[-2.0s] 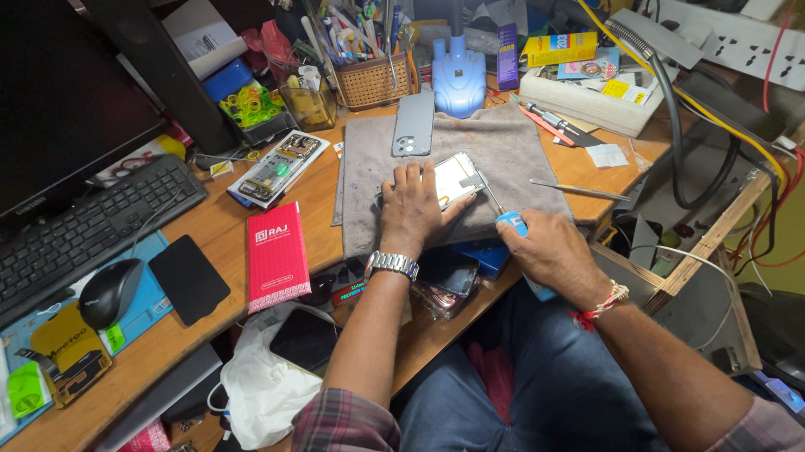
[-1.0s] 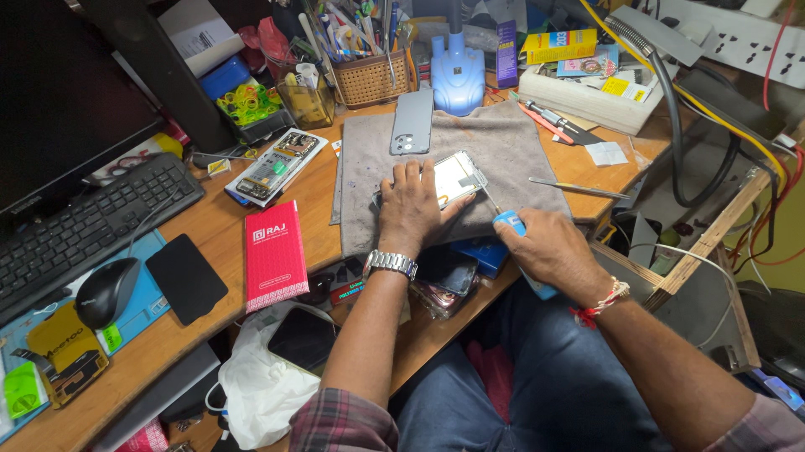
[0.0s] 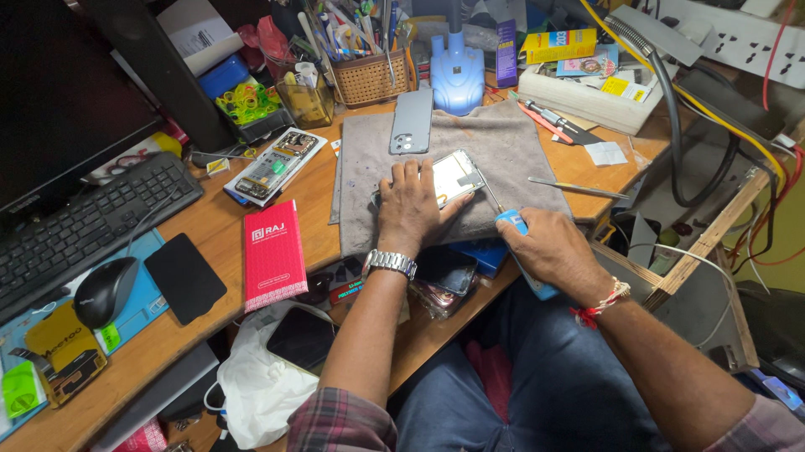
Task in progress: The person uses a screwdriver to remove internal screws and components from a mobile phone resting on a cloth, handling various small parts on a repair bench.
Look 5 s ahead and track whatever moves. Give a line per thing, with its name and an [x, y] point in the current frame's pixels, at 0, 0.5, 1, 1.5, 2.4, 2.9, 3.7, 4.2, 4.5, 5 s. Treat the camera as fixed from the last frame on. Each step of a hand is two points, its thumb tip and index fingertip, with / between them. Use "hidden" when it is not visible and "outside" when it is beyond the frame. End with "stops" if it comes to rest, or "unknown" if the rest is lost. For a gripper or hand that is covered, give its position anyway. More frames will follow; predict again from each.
right hand: [501, 221]/[521, 235] [501, 221]/[523, 237] [501, 222]/[521, 235] [504, 217]/[518, 235] [505, 217]/[520, 235] [506, 216]/[524, 239] [504, 213]/[520, 234] [503, 212]/[521, 229] [504, 209]/[522, 231] [511, 207]/[523, 221]

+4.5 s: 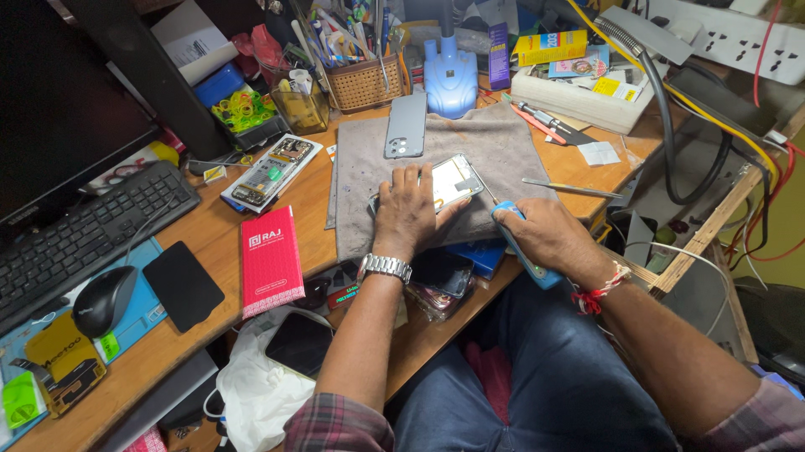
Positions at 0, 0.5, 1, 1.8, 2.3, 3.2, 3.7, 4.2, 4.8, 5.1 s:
blue electric screwdriver: [509, 222] [516, 220] [515, 221] [522, 240] [512, 240] [524, 242] [517, 241] [510, 235] [510, 228] [516, 229]
left hand: [469, 204]/[425, 166] [469, 206]/[428, 168] [468, 206]/[428, 168] [469, 205]/[427, 165] [469, 205]/[427, 165] [467, 206]/[425, 168] [468, 206]/[426, 166] [463, 211]/[423, 163] [463, 216]/[420, 152] [458, 221]/[419, 152]
right hand: [499, 210]/[517, 232] [505, 208]/[518, 222] [508, 209]/[523, 226] [511, 236]/[527, 248] [498, 234]/[515, 245] [510, 235]/[528, 249] [500, 238]/[516, 245] [491, 234]/[506, 237] [495, 231]/[515, 228] [498, 233]/[520, 230]

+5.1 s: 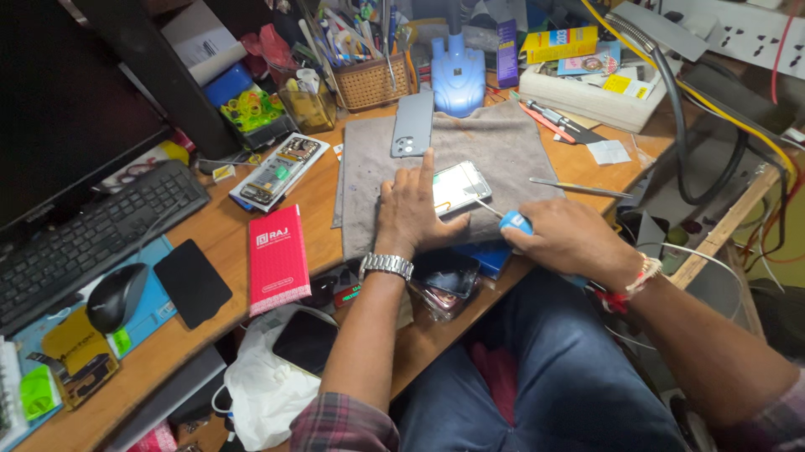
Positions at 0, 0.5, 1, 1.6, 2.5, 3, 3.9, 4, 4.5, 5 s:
blue electric screwdriver: [522, 229] [532, 273] [509, 301] [550, 264] [489, 243] [488, 240] [489, 238] [489, 238] [493, 240] [498, 238]
left hand: [464, 220]/[424, 150] [477, 190]/[467, 197] [455, 222]/[459, 232] [446, 205]/[428, 213] [452, 174]/[434, 160] stops
right hand: [504, 232]/[526, 229] [531, 259]/[512, 267] [511, 293]/[489, 299] [565, 243]/[528, 258] [501, 220]/[472, 237] [498, 220]/[472, 237] [497, 218]/[472, 237] [498, 218]/[473, 236] [502, 220]/[476, 237] [507, 217]/[480, 234]

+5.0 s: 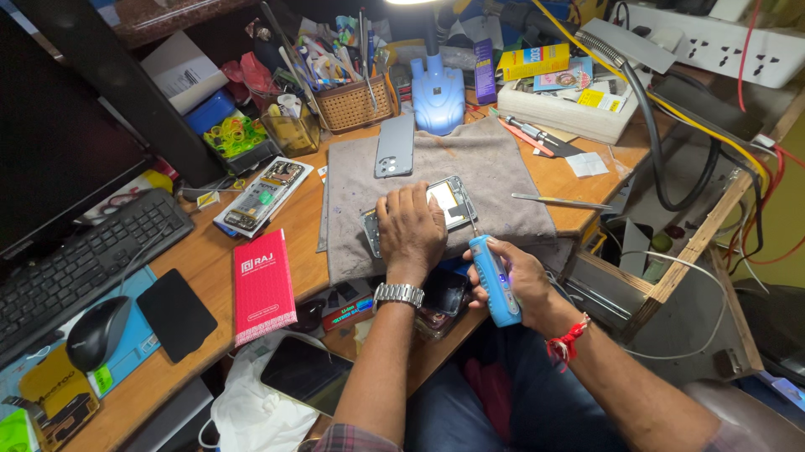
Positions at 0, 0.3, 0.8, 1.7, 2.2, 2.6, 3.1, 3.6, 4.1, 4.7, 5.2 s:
blue electric screwdriver: [485, 260] [486, 259] [488, 258] [501, 255] [500, 254] [500, 254] [498, 254] [497, 255] [494, 255] [513, 261] [516, 254]
right hand: [493, 239]/[468, 257] [495, 239]/[469, 258] [496, 236]/[471, 256] [502, 234]/[487, 254] [500, 232]/[486, 255] [499, 232]/[487, 256] [496, 234]/[487, 258] [496, 234]/[486, 258] [494, 236]/[480, 256] [512, 240]/[498, 261] [514, 234]/[506, 260]

